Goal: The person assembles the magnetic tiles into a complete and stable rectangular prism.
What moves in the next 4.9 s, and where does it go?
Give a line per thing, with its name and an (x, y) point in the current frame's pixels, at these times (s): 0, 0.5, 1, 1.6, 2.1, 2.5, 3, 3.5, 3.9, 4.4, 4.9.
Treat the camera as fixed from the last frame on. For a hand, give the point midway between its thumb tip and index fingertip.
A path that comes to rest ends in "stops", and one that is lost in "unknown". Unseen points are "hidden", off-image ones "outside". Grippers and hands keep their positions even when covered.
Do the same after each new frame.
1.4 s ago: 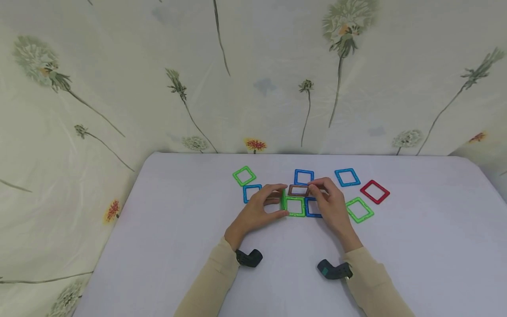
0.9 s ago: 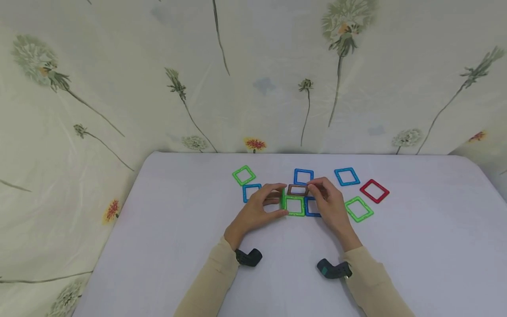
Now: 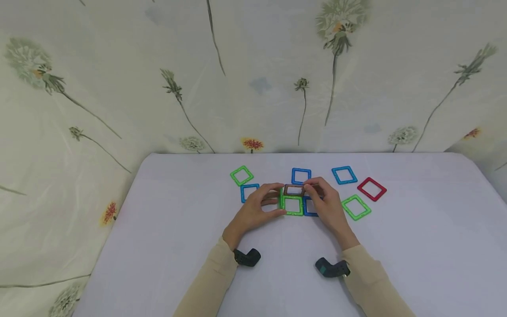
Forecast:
right hand: (312, 184) (312, 185) (311, 185) (311, 186) (310, 186) (312, 185) (323, 182) (325, 179) (321, 181) (318, 181) (316, 181)

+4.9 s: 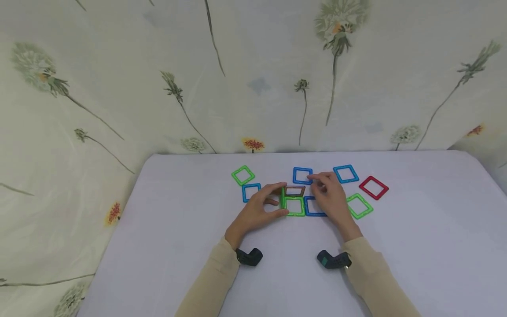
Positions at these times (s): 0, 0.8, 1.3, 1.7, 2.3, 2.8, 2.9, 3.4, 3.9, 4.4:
blue square magnetic tile: (303, 175) (303, 178) (304, 177) (306, 176) (311, 179) (313, 181) (313, 182) (315, 184) (315, 187) (315, 189)
right hand: (317, 181) (315, 184) (319, 181) (321, 179) (326, 176) (328, 176) (328, 176) (330, 177) stops

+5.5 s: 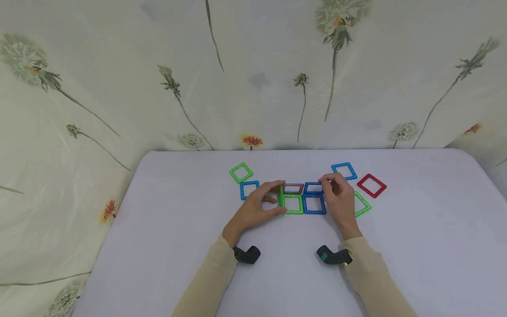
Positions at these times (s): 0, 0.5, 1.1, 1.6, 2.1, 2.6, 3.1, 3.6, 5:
right hand: (330, 179) (329, 180) (328, 180) (328, 180) (328, 180) (327, 177) (331, 179) (334, 183) (352, 200)

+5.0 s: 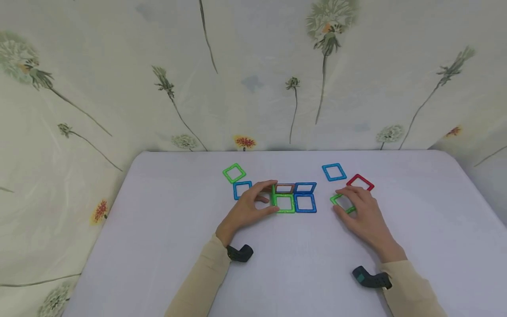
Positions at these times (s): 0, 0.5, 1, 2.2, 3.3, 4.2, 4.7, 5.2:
green square magnetic tile: (345, 203) (344, 202) (347, 202) (345, 196) (335, 197) (328, 197) (326, 198) (324, 198)
right hand: (342, 199) (343, 200) (345, 199) (348, 195) (342, 200) (335, 201) stops

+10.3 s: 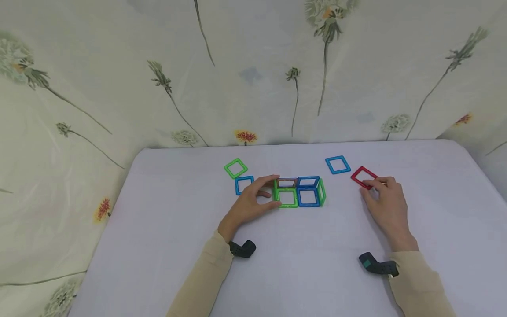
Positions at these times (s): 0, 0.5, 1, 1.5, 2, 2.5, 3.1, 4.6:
red and green square magnetic tile: (365, 178) (365, 177) (362, 177) (355, 177) (351, 178) (347, 178) (337, 183) (306, 197)
right hand: (369, 186) (370, 183) (377, 175) (372, 175) (368, 175) (365, 175) (355, 180) (321, 194)

